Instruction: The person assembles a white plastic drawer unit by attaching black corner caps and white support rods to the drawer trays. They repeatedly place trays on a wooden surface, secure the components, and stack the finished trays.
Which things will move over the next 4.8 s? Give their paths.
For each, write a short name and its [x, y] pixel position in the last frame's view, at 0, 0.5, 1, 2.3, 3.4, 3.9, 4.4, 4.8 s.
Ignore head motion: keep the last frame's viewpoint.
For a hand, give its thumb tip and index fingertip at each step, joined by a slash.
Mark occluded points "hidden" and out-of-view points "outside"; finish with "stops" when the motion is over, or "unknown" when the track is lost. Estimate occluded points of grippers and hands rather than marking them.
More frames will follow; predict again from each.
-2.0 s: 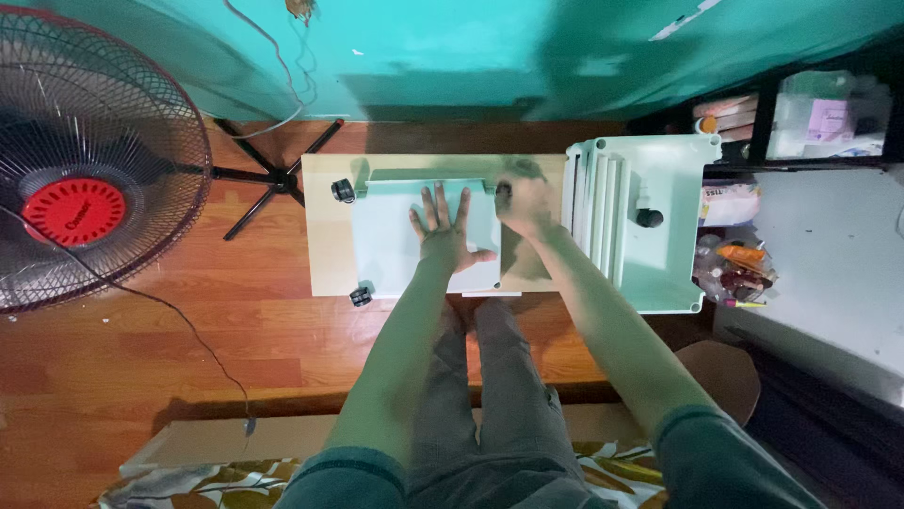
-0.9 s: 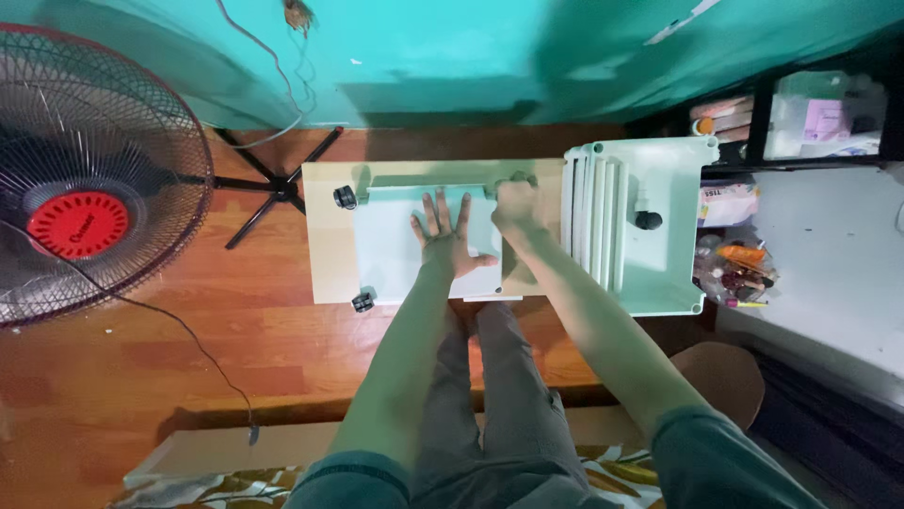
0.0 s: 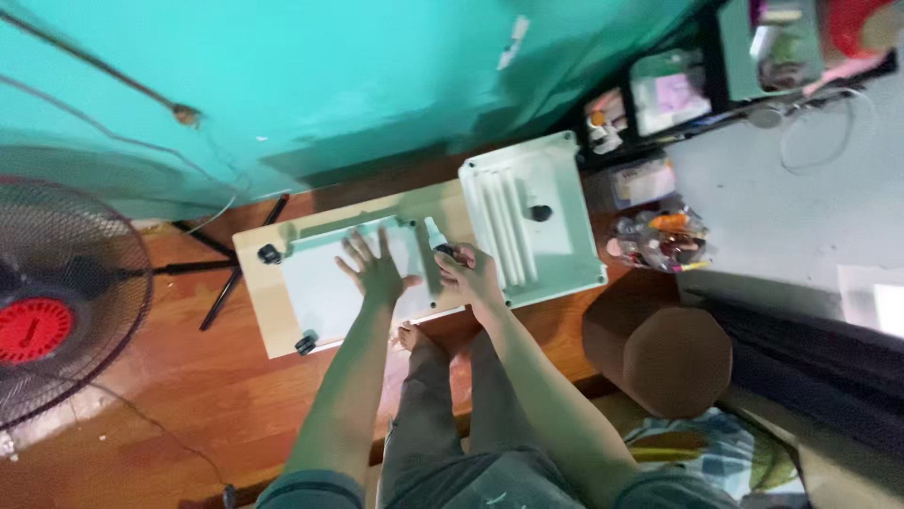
black caster wheel with white stem: [442, 246] [559, 238] [585, 204] [565, 184] stops
left hand: [421, 279]/[377, 226] [521, 243]/[519, 230] [548, 249]/[540, 243] [409, 303]/[413, 298] [338, 282]/[287, 280] [335, 283]/[286, 279] stops
right hand: [442, 259]/[444, 253] [564, 250]/[573, 235] [591, 216]/[600, 199] [427, 289]/[423, 283] [264, 263]/[279, 247] [278, 262]/[262, 260] [283, 261]/[280, 257] [263, 258]/[278, 246]

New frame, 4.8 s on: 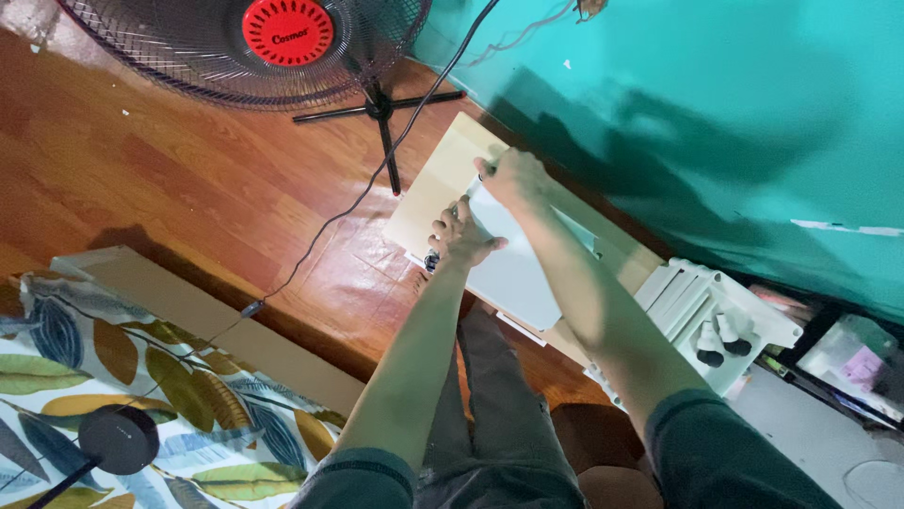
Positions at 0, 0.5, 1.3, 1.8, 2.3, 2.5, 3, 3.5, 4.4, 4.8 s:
right hand: [480, 165]/[499, 167] [484, 168]/[484, 152] [477, 166]/[495, 165] [466, 181]/[484, 168] [498, 172]/[494, 154] [477, 167]/[493, 167] [484, 165]/[499, 158] [496, 187]/[478, 174] [476, 168]/[495, 162] [489, 189]/[482, 176]

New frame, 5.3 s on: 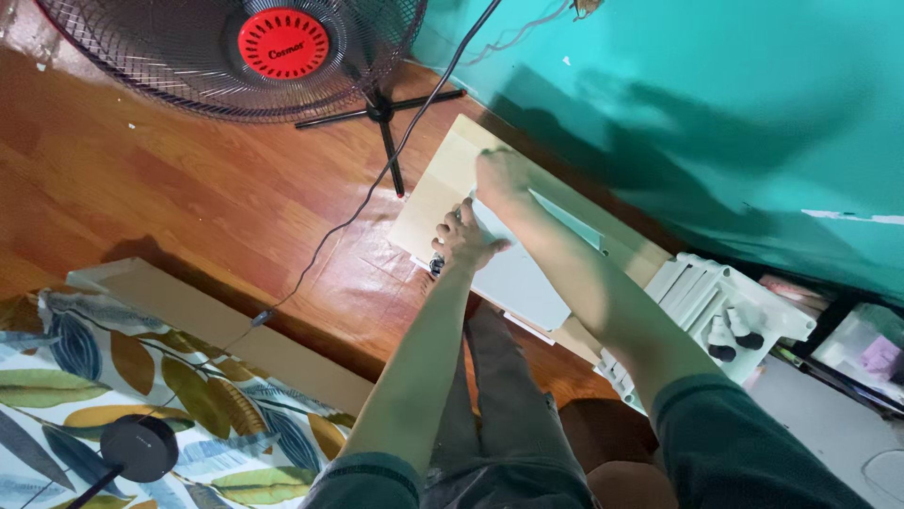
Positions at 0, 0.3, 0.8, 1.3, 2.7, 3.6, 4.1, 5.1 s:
black caster wheel with white stem: [483, 178] [481, 182] [487, 171] [576, 245] [694, 374] stops
black caster wheel with white stem: [436, 266] [436, 266] [436, 266] [436, 266] [436, 266] [436, 266] [460, 262] [456, 267]
left hand: [509, 245]/[465, 198] [510, 247]/[465, 199] [508, 244]/[464, 196] [511, 238]/[488, 191] [687, 414]/[686, 403] [467, 349]/[469, 341] [464, 297]/[451, 270] [459, 288]/[456, 267]
right hand: [480, 178]/[483, 171] [476, 184]/[486, 165] [505, 175]/[495, 162] [579, 244]/[578, 232] [721, 420]/[742, 405] [523, 347]/[520, 318] [472, 288]/[480, 243] [469, 285]/[475, 240]

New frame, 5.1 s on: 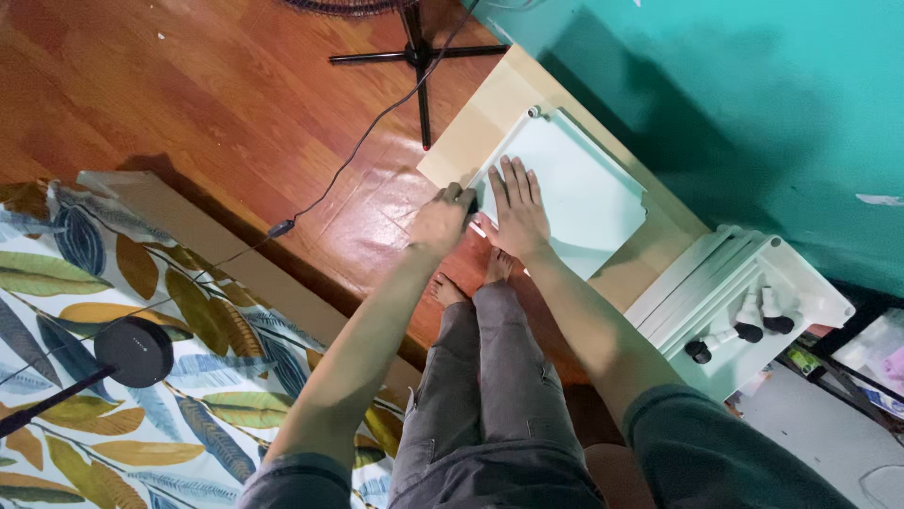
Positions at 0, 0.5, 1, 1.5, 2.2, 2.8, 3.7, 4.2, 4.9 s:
black caster wheel with white stem: [470, 204] [475, 194] [477, 195] [470, 196] [478, 189] [470, 194] [476, 187] [471, 196] [446, 177]
left hand: [472, 215]/[472, 192] [468, 215]/[481, 186] [472, 223]/[475, 191] [474, 211]/[459, 179] [475, 216]/[484, 195] [471, 211]/[459, 182] [478, 198]/[472, 176] [455, 222]/[475, 193] [458, 177]/[442, 185]

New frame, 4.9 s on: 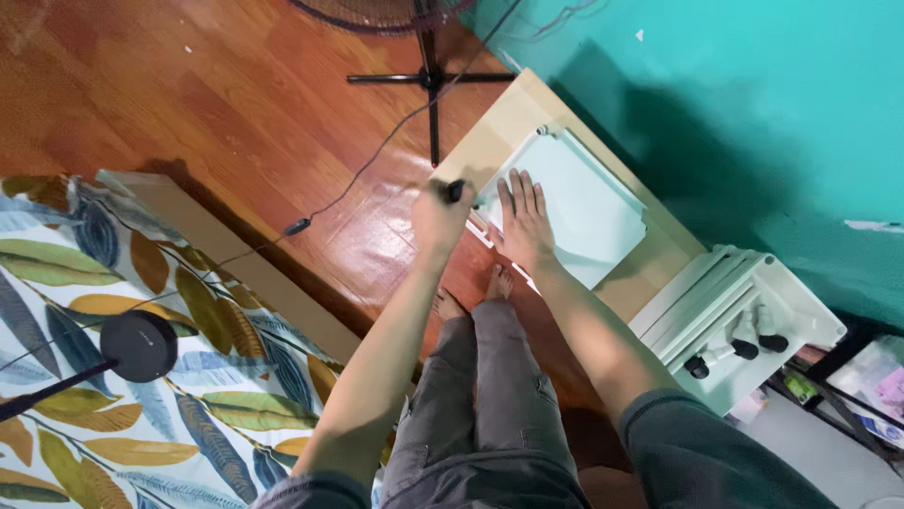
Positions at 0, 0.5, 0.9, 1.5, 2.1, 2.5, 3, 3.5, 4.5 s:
black caster wheel with white stem: [455, 191] [469, 242] [561, 307] [660, 368] [655, 358] [672, 378] stops
left hand: [469, 186]/[453, 195] [459, 258]/[474, 269] [626, 381]/[618, 359] [745, 467]/[739, 426] [709, 429]/[698, 409] [702, 425]/[692, 410] [641, 409]/[633, 400] [523, 259]/[524, 261] [509, 172]/[504, 169]
right hand: [491, 228]/[506, 182] [513, 271]/[525, 245] [645, 370]/[635, 364] [725, 432]/[733, 426] [721, 422]/[732, 418] [753, 443]/[756, 441] [705, 446]/[697, 432] [652, 339]/[641, 330] [608, 264]/[607, 264]

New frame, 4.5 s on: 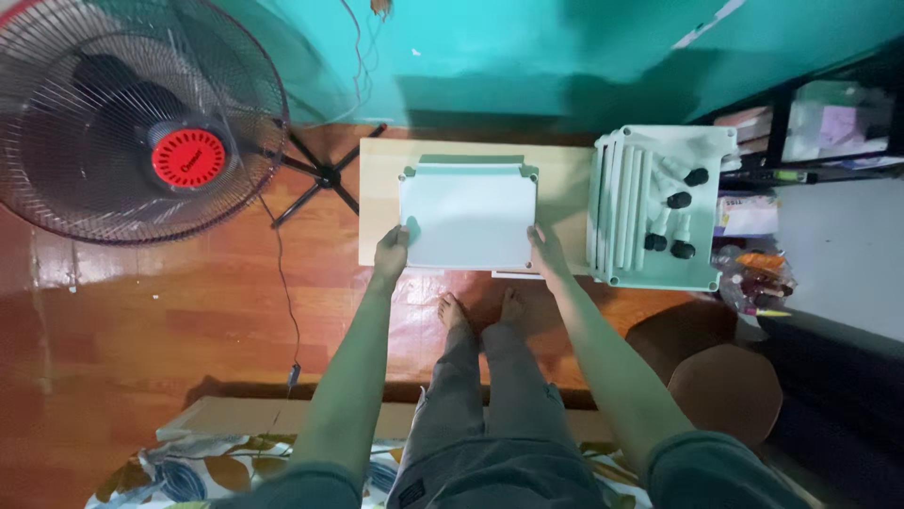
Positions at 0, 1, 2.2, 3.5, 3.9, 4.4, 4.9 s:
white plastic tray: [468, 216] [557, 233] [563, 216] [705, 209] [732, 222] [687, 223] [667, 225]
left hand: [405, 227]/[404, 224] [436, 264]/[429, 231] [462, 255]/[453, 225] [644, 292]/[590, 232] [668, 290]/[663, 276] [630, 287]/[632, 282] [616, 289]/[616, 280]
right hand: [528, 228]/[534, 223] [710, 265]/[679, 255] [703, 227]/[670, 236] [749, 293]/[749, 271] [791, 287]/[785, 267] [761, 298]/[751, 276] [741, 295]/[739, 268]

